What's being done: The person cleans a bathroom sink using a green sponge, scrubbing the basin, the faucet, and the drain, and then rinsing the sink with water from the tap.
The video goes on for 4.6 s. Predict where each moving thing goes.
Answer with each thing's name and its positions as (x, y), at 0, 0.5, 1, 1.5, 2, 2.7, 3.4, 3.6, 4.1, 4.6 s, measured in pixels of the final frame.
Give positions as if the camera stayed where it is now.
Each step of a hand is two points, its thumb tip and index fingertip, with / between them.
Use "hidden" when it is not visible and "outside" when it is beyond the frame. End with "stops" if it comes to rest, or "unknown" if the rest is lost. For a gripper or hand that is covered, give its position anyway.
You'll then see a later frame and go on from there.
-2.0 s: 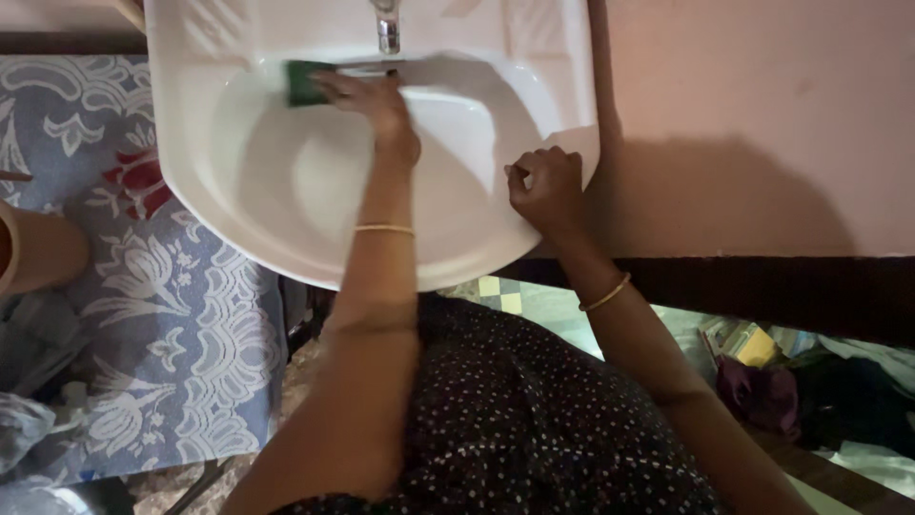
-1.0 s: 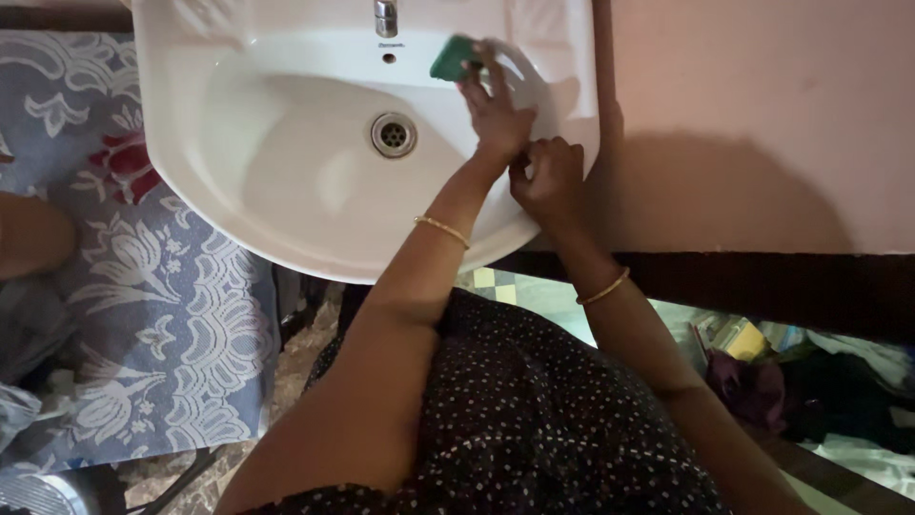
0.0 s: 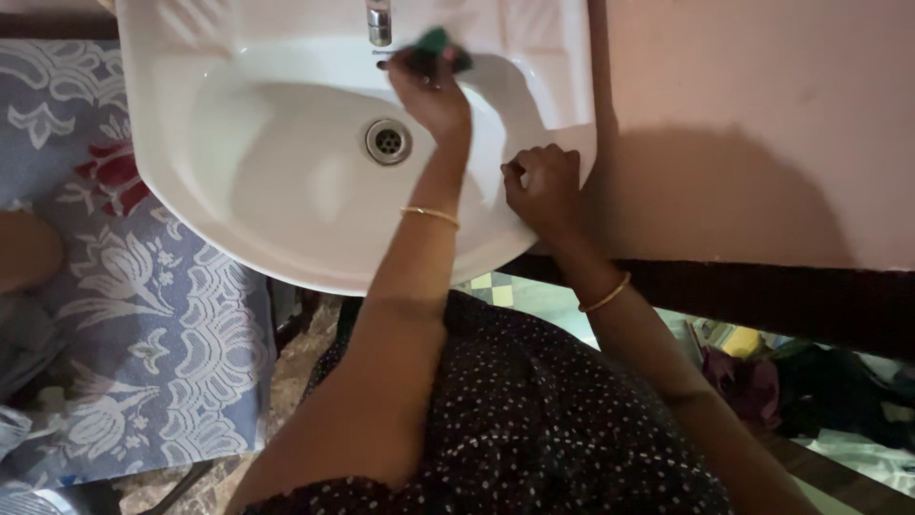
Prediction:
green sponge: (439, 53) (441, 56) (481, 56) (475, 56) (449, 124) (437, 195) (423, 153) (271, 166) (454, 91) (361, 125)
left hand: (443, 50)/(414, 53) (430, 55)/(410, 58) (463, 63)/(455, 65) (453, 62)/(444, 67) (429, 123)/(420, 127) (268, 221)/(235, 198) (251, 226)/(226, 196) (266, 225)/(226, 179) (255, 222)/(228, 196) (250, 219)/(226, 198)
right hand: (507, 168)/(515, 174) (506, 172)/(513, 178) (507, 171)/(514, 176) (509, 171)/(519, 177) (497, 164)/(506, 164) (460, 210)/(461, 193) (440, 182)/(432, 170) (300, 197)/(278, 173) (451, 138)/(442, 105) (401, 154)/(384, 143)

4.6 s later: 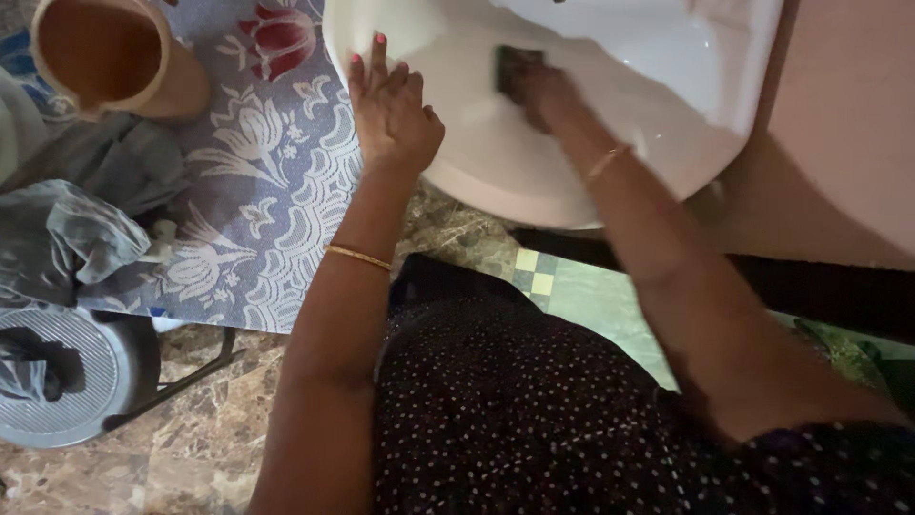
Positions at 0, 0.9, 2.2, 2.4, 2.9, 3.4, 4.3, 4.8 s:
green sponge: (518, 70) (583, 113) (486, 29) (590, 90) (481, 35) (458, 116) (579, 175) (572, 188)
left hand: (427, 110)/(410, 84) (424, 108)/(409, 86) (411, 105)/(401, 84) (411, 104)/(401, 85) (415, 102)/(400, 81) (412, 103)/(400, 76) (420, 89)/(403, 61) (607, 144)/(591, 113)
right hand: (543, 111)/(529, 95) (594, 131)/(596, 112) (494, 58)/(495, 55) (547, 104)/(548, 100) (496, 101)/(482, 80) (472, 127)/(472, 118) (580, 166)/(586, 172) (574, 185)/(580, 164)

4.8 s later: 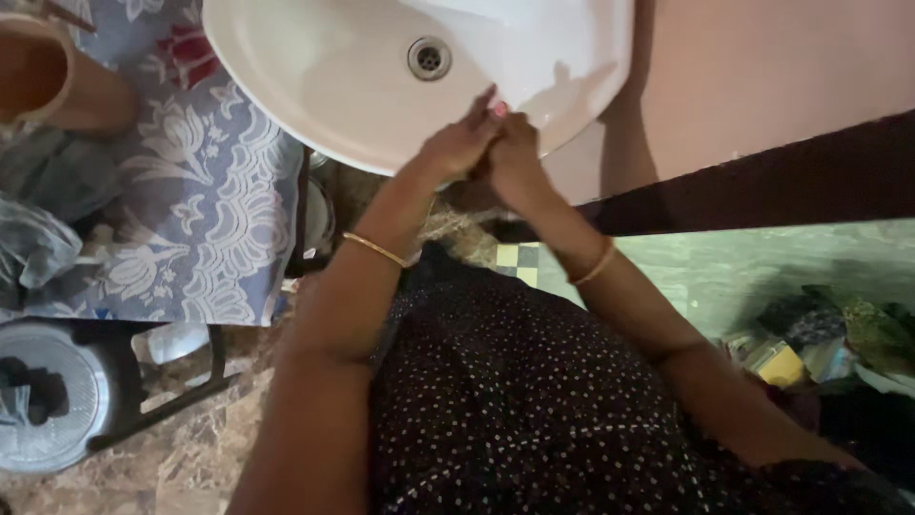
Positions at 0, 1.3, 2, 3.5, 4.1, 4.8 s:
green sponge: (482, 160) (504, 153) (539, 134) (258, 40) outside outside
left hand: (502, 112)/(492, 89) (502, 140)/(487, 142) (533, 128)/(530, 116) (245, 24)/outside outside outside
right hand: (482, 156)/(485, 136) (535, 77)/(539, 80) (545, 74)/(543, 74) (551, 80)/(554, 86) (553, 92)/(551, 82) (549, 86)/(548, 77)

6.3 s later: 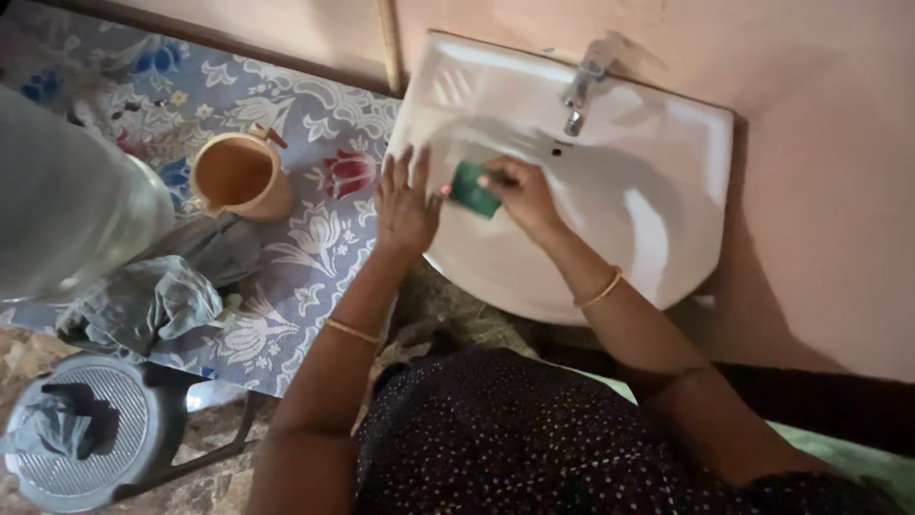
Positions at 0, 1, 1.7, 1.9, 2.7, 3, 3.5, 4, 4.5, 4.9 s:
green sponge: (476, 189) (500, 66) (506, 70) (441, 44) (427, 57) (462, 97) (438, 74) (431, 59) (472, 64) (481, 79)
left hand: (446, 192)/(426, 148) (415, 168)/(404, 121) (416, 168)/(404, 122) (417, 167)/(406, 120) (417, 167)/(406, 119) (417, 169)/(406, 121) (413, 166)/(402, 118) (416, 165)/(405, 118) stops
right hand: (482, 181)/(482, 165) (505, 84)/(501, 58) (512, 91)/(507, 70) (449, 67)/(438, 48) (439, 79)/(432, 60) (468, 94)/(472, 97) (438, 93)/(435, 64) (440, 55)/(428, 47) (456, 89)/(476, 53) (446, 108)/(468, 76)

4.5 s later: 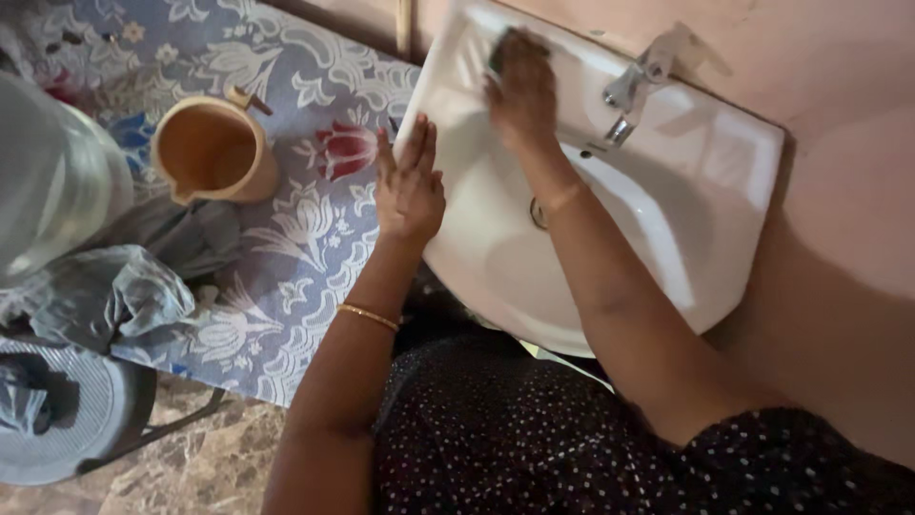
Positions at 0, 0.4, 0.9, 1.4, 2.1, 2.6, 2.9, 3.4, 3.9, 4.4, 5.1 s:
green sponge: (508, 51) (519, 76) (585, 103) (657, 154) (742, 164) (744, 149) (677, 122) (734, 156) (760, 168) (666, 134) (684, 158)
left hand: (437, 177)/(429, 121) (439, 176)/(432, 122) (446, 180)/(439, 126) (449, 176)/(442, 122) (580, 163)/(597, 110) (589, 136)/(599, 104) stops
right hand: (485, 80)/(514, 39) (474, 106)/(503, 70) (529, 117)/(593, 92) (602, 180)/(661, 140) (690, 160)/(745, 145) (702, 153)/(731, 130) (625, 144)/(659, 120) (681, 156)/(714, 148) (709, 164)/(763, 160) (670, 132)/(675, 132) (669, 144)/(683, 120)

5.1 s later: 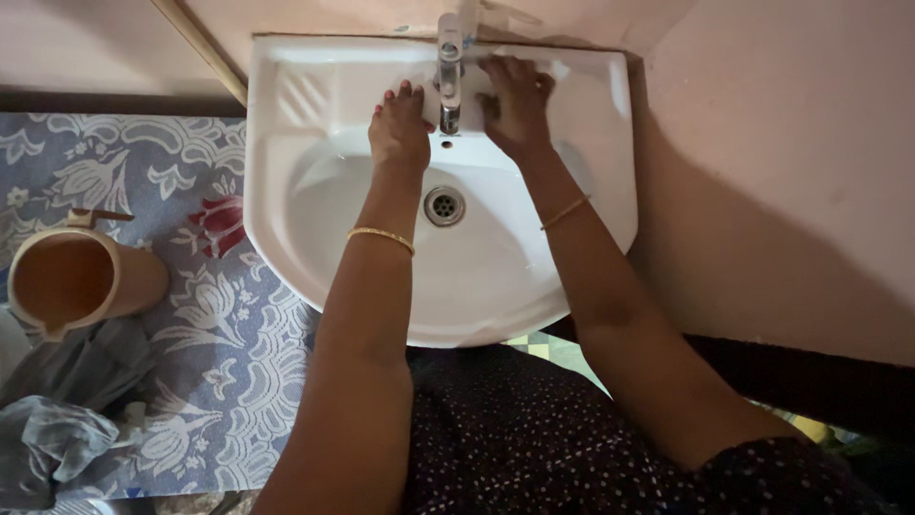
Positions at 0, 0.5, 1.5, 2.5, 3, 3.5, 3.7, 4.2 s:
green sponge: (500, 109) (465, 214) stops
small blue soap piece: hidden hidden (533, 101) (450, 171) (453, 174) (485, 138) (503, 118) (552, 63)
chrome tap lever: (449, 36) (449, 36) (449, 36) hidden hidden (461, 72) (461, 71) hidden
right hand: (488, 100)/(486, 72) (470, 99)/(463, 82) (535, 107)/(524, 94) (445, 155)/(439, 156) (443, 159)/(446, 161) (435, 130)/(421, 135) (443, 133)/(434, 143) (535, 35)/(532, 47)

